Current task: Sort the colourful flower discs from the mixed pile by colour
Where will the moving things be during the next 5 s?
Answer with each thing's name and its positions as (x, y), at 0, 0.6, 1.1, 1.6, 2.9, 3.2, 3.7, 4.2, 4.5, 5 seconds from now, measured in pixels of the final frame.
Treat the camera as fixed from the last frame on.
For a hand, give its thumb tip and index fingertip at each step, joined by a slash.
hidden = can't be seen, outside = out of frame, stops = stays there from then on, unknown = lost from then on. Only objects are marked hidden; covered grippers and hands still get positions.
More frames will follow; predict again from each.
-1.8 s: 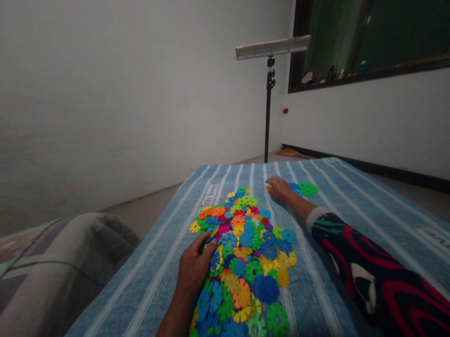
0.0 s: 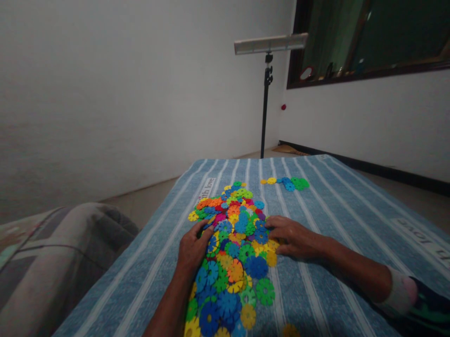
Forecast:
small yellow flower disc: (275, 244) (270, 180) (263, 182) (272, 180) stops
right hand: (273, 252)/(269, 250) (267, 184)/(266, 181) (264, 185)/(263, 182) (275, 185)/(273, 185) (285, 226)/(283, 228) (286, 227)/(283, 228) (287, 227)/(284, 228) (286, 230)/(283, 231) (286, 233)/(282, 232) (281, 232)/(282, 233)

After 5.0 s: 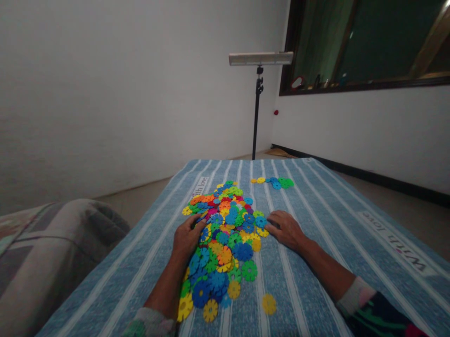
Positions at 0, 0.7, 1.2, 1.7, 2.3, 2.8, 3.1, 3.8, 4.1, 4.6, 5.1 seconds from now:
right hand: (266, 225)/(268, 226) (267, 225)/(268, 226) (267, 226)/(267, 225) (268, 226)/(267, 225) (268, 226)/(268, 226) (269, 226)/(268, 226) (266, 227)/(263, 227) (258, 235)/(255, 238) (252, 243)/(250, 244) (238, 246)/(237, 238) (242, 239)/(239, 242)

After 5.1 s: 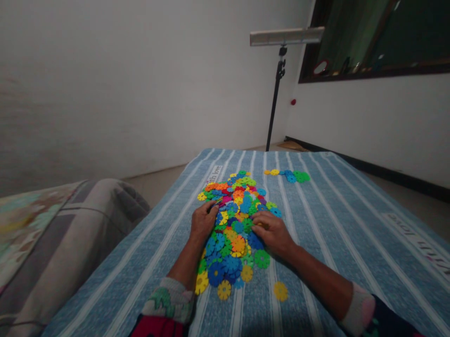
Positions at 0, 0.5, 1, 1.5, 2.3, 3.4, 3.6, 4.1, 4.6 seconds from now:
green flower disc: (255, 223) (285, 192) (301, 176) (301, 176) (302, 176) (302, 176) (302, 176) hidden hidden
green flower disc: hidden hidden hidden hidden hidden (255, 199) (259, 200) (298, 180) (300, 177)
right hand: (254, 226)/(251, 229) (287, 193)/(284, 194) (305, 177)/(302, 176) (305, 180)/(301, 174) (257, 205)/(255, 206) (258, 203)/(257, 210) (261, 199)/(260, 206) (303, 177)/(299, 184) (305, 177)/(301, 182)

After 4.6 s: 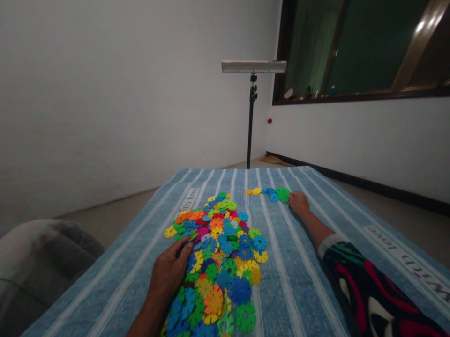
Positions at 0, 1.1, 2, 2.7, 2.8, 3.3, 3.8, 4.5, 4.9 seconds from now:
green flower disc: (233, 238) (233, 238) (233, 238) (232, 238) (232, 237) (284, 198) stops
right hand: (290, 196)/(287, 201) (265, 225)/(262, 228) (246, 245)/(245, 248) (231, 239)/(232, 242) (231, 238)/(232, 237) (281, 202)/(288, 193) stops

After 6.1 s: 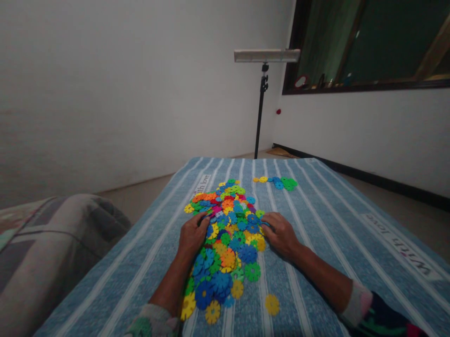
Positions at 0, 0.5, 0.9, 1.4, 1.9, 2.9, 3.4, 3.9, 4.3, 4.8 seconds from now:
green flower disc: (260, 214) (246, 208) (290, 193) (290, 186) stops
right hand: (264, 225)/(258, 223) (250, 207)/(247, 210) (292, 190)/(291, 191) (294, 186)/(291, 185) (295, 188)/(293, 186) (294, 188)/(293, 191) (297, 189)/(295, 190) (288, 191)/(296, 192) (291, 190)/(292, 187) (291, 191)/(289, 185)

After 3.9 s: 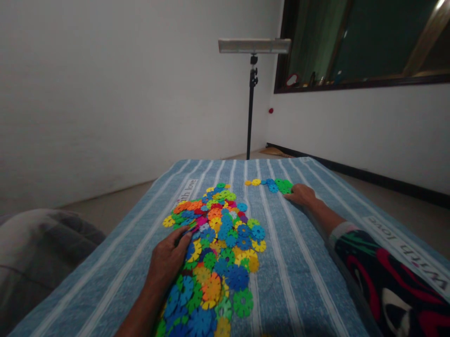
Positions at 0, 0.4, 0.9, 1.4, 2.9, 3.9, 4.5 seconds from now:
green flower disc: hidden hidden hidden (227, 255) (226, 255) (275, 196) (284, 190)
right hand: (284, 195)/(293, 196) (288, 194)/(287, 190) (287, 195)/(285, 188) (287, 194)/(287, 191) (225, 263)/(230, 259) (279, 193)/(279, 195) (290, 189)/(288, 190)

